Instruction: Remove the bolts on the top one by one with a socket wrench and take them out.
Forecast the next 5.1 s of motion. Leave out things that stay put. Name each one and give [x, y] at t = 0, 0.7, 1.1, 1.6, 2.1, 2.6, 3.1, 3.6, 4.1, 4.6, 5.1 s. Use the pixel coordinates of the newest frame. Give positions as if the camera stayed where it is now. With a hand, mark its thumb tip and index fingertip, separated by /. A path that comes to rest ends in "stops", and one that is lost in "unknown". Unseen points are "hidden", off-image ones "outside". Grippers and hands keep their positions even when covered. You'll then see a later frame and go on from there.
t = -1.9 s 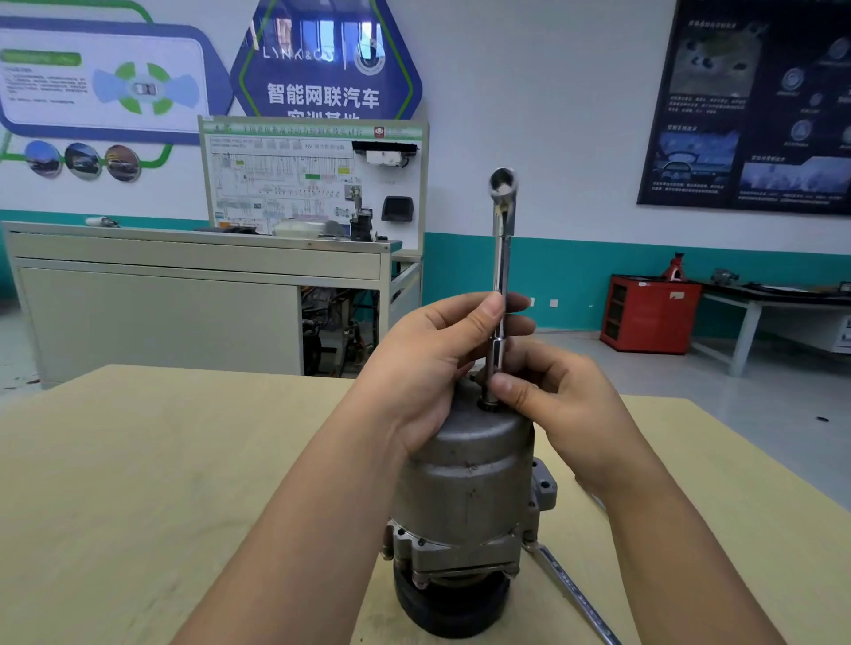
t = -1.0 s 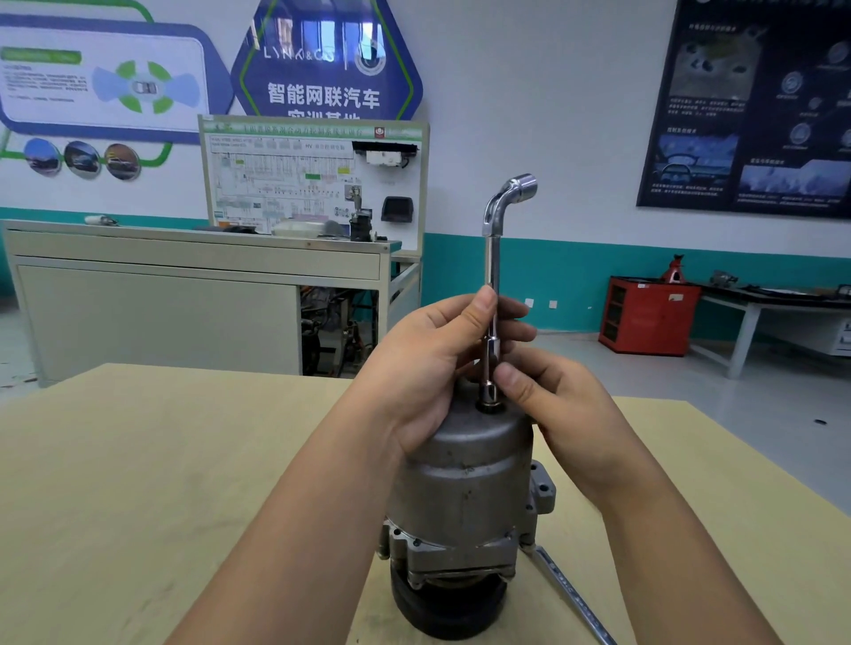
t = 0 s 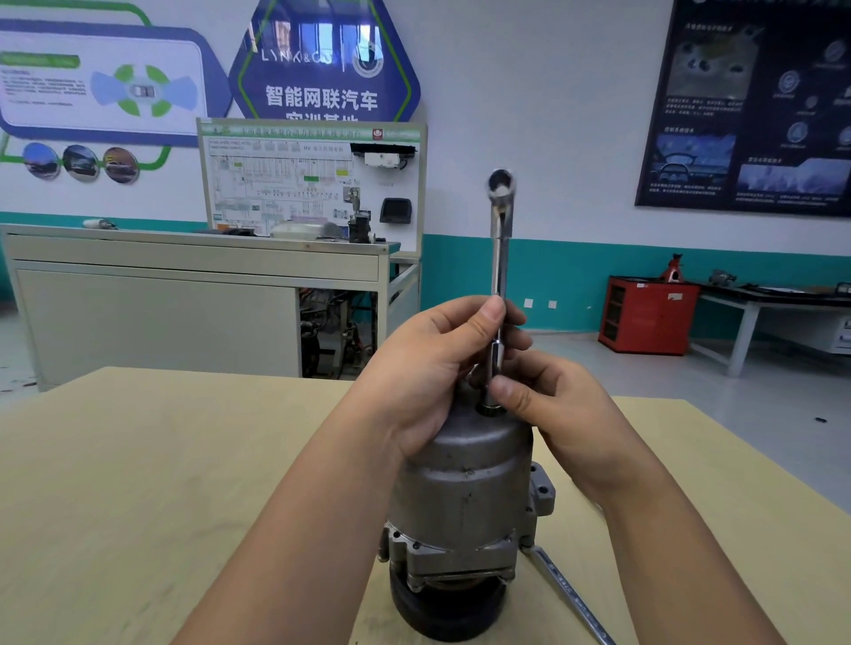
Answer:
L-shaped chrome socket wrench: [499, 286] [496, 291] [496, 289] [493, 288] [501, 289] [498, 286] [519, 284] [551, 283] [539, 290] [528, 288] [528, 289]
dark flanged bolt: hidden hidden hidden hidden hidden hidden [488, 405] [459, 382] [424, 353] [248, 511] [254, 519]
left hand: [506, 309]/[528, 328] [495, 298]/[530, 311] [496, 300]/[528, 312] [500, 300]/[532, 318] [504, 311]/[521, 320] [508, 301]/[516, 310] [459, 400]/[501, 391] [497, 402]/[497, 395] [414, 346]/[426, 343] [261, 488]/[256, 493] [270, 490]/[261, 507]
right hand: [487, 383]/[460, 364] [485, 380]/[458, 368] [485, 380]/[460, 369] [489, 368]/[457, 362] [486, 382]/[457, 367] [484, 377]/[470, 351] [498, 366]/[479, 356] [509, 348]/[493, 342] [505, 348]/[484, 348] stops

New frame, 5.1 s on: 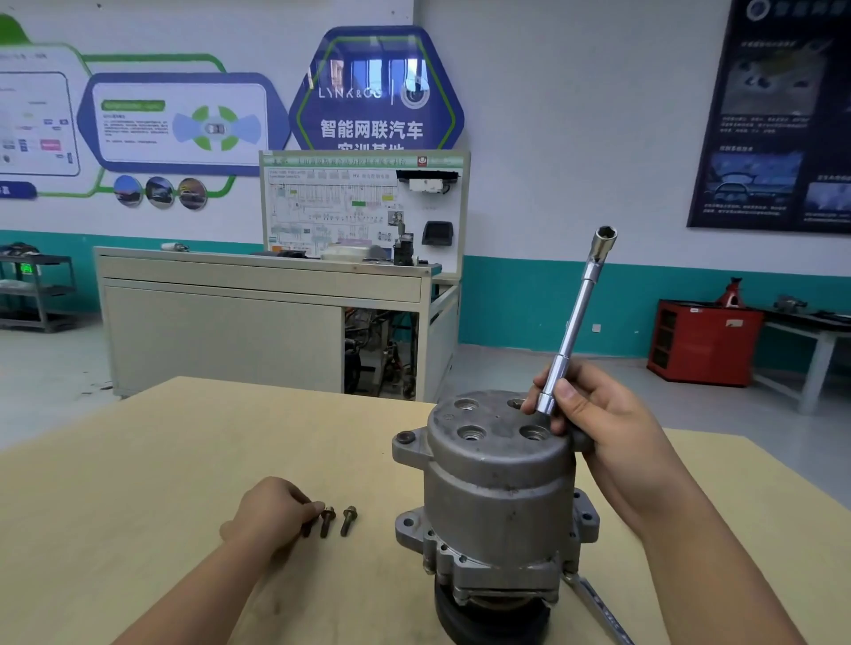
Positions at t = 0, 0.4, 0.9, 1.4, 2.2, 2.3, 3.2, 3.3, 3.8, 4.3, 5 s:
L-shaped chrome socket wrench: [574, 322] [578, 323] [593, 313] [610, 304] [567, 333] [566, 334] [567, 347] [564, 345] [568, 349] [563, 345] [565, 340]
grey metal compressor with black pulley: [499, 519] [499, 519] [505, 516] [522, 523] [505, 522] stops
left hand: [323, 500]/[315, 515] [367, 424]/[363, 414] [572, 418]/[501, 399] [619, 449]/[502, 366] [537, 479]/[522, 391] [538, 477]/[524, 392] [561, 477]/[561, 408] [546, 398]/[549, 372] [570, 334]/[615, 355] [573, 350]/[589, 362] [572, 355]/[594, 374]
right hand: [549, 381]/[528, 379] [550, 379]/[529, 379] [561, 363]/[542, 369] [599, 350]/[578, 365] [529, 382]/[538, 359] [527, 383]/[536, 366] [531, 407]/[530, 375] [532, 409]/[532, 381] [545, 408]/[526, 394] [538, 421]/[536, 370] [543, 416]/[535, 379]

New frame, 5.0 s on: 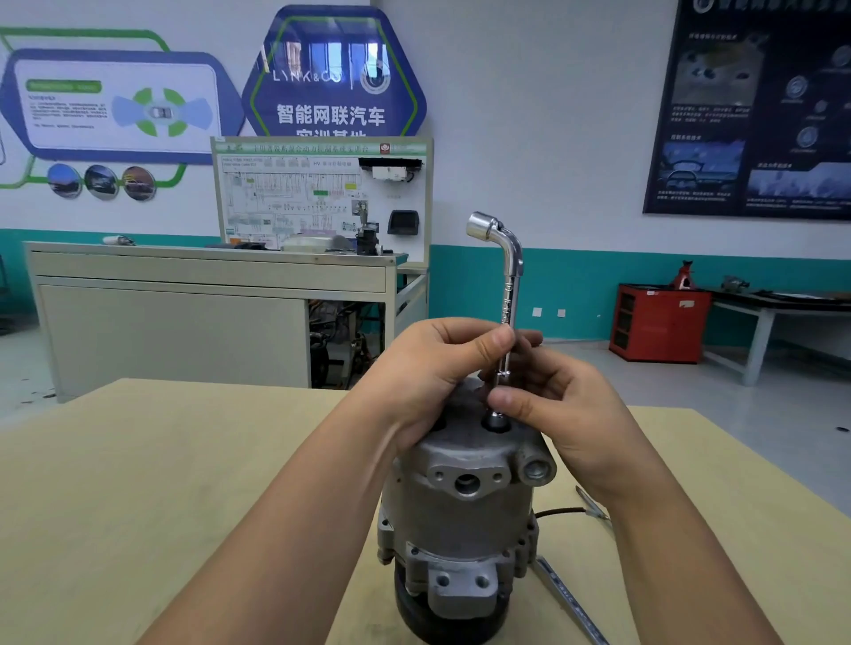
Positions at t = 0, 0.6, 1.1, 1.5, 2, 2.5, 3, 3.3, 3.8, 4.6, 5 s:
left hand: [515, 334]/[537, 353] [511, 329]/[538, 356] [508, 327]/[544, 346] [512, 341]/[542, 348] [510, 341]/[541, 346] [509, 341]/[535, 346] [505, 339]/[534, 351] [511, 347]/[518, 351] [509, 350]/[521, 346] [523, 358]/[516, 368] [513, 349]/[523, 353]
right hand: [487, 399]/[480, 362] [497, 388]/[477, 354] [501, 379]/[468, 373] [498, 382]/[475, 363] [499, 379]/[469, 358] [502, 379]/[475, 350] [499, 381]/[473, 356] [490, 391]/[476, 362] [489, 390]/[479, 344] [487, 389]/[474, 354] [494, 386]/[478, 350]

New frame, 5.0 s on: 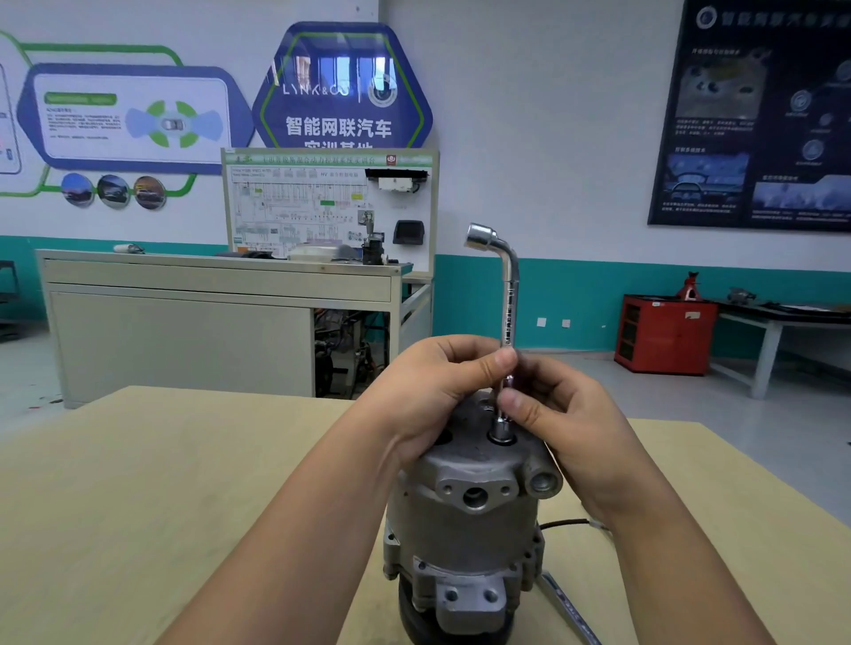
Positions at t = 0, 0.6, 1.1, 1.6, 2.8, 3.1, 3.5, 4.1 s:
left hand: [518, 362]/[528, 366] [520, 365]/[532, 361] [515, 361]/[534, 358] [510, 358]/[524, 363] [515, 359]/[523, 362] [508, 348]/[532, 360] [512, 348]/[532, 362] [519, 362]/[513, 368]

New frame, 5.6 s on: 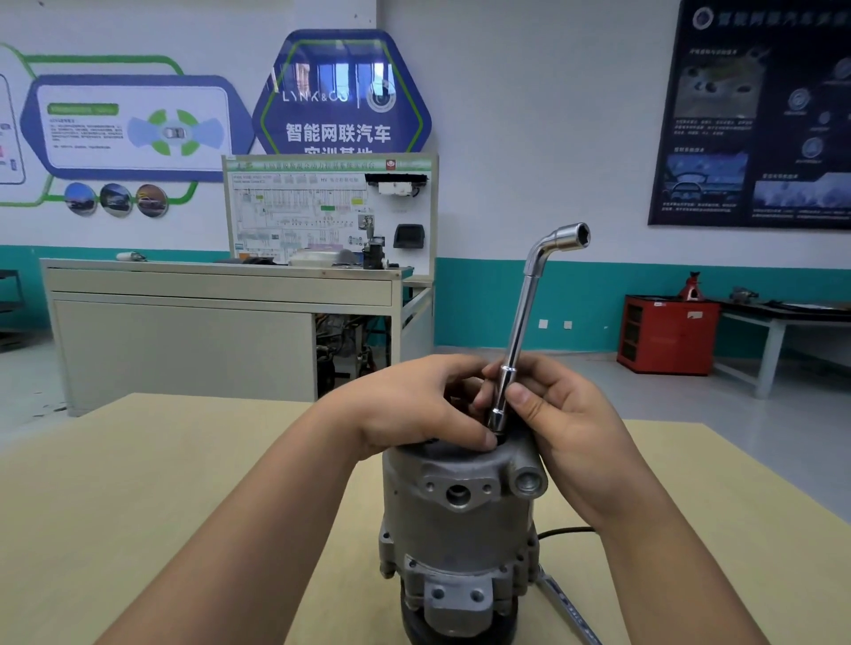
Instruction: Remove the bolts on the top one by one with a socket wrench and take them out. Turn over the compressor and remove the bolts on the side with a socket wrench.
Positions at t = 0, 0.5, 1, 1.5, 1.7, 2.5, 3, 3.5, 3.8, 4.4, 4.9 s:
L-shaped chrome socket wrench: [520, 326] [570, 323] [593, 332] [579, 328] [577, 326] [569, 330] [568, 334] [552, 318] [599, 411] [630, 602] [621, 607]
dark flanged bolt: hidden hidden [483, 400] [265, 455] [246, 529] [248, 542] stops
left hand: [492, 446]/[517, 402] [487, 437]/[525, 388] [482, 402]/[504, 346] [270, 447]/[274, 434] [251, 516]/[256, 512] [257, 521]/[259, 513] [379, 451]/[378, 383] [459, 525]/[432, 430] [464, 522]/[434, 430] [452, 514]/[425, 430] [449, 518]/[424, 433]
right hand: [507, 387]/[485, 368] [531, 371]/[513, 356] [550, 358]/[534, 347] [544, 363]/[523, 353] [542, 362]/[519, 354] [536, 366]/[513, 358] [538, 361]/[518, 357] [535, 354]/[511, 360] [592, 442]/[576, 458] [646, 622]/outside [652, 625]/outside

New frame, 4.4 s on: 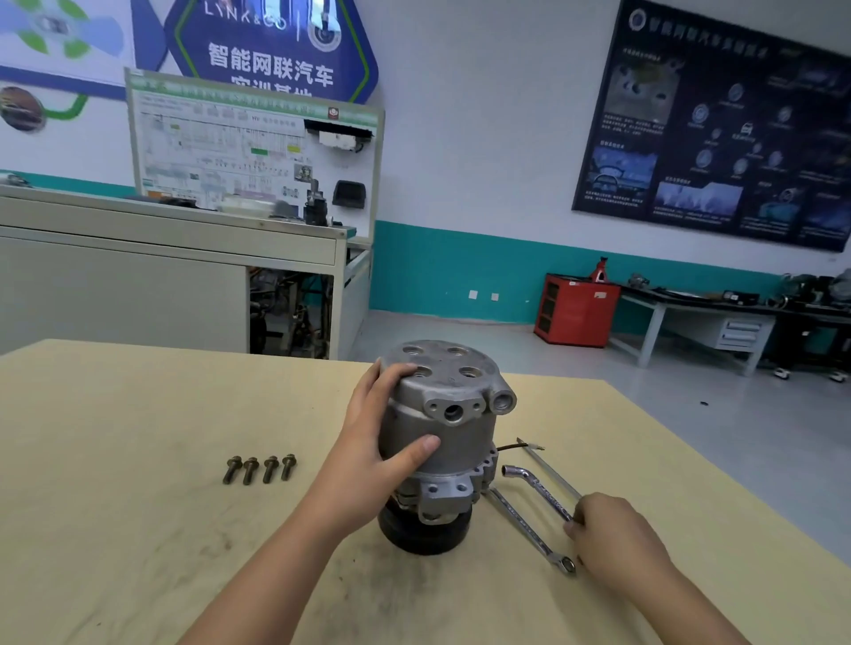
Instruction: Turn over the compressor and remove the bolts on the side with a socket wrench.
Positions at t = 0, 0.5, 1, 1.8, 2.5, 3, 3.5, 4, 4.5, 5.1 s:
L-shaped chrome socket wrench: [552, 501] [546, 505] [553, 513] [564, 527] stops
grey metal compressor with black pulley: [437, 440] [437, 440] [435, 439] [442, 436] [440, 450] [452, 523] [437, 513] [434, 490] [458, 499] [442, 485]
left hand: [439, 433]/[425, 365] [436, 436]/[424, 367] [429, 529]/[375, 388] [447, 504]/[388, 386] [442, 468]/[395, 390] [445, 507]/[407, 437] [405, 437]/[397, 426] [388, 418]/[410, 413] [416, 415]/[428, 380] [423, 456]/[404, 380]
right hand: [564, 511]/[573, 529] [568, 513]/[570, 533] [447, 527]/[484, 388] [436, 503]/[496, 393] [421, 522]/[479, 401] [437, 610]/[508, 431] [432, 528]/[465, 394] [435, 456]/[455, 415] [478, 525]/[488, 425] [465, 491]/[479, 406]

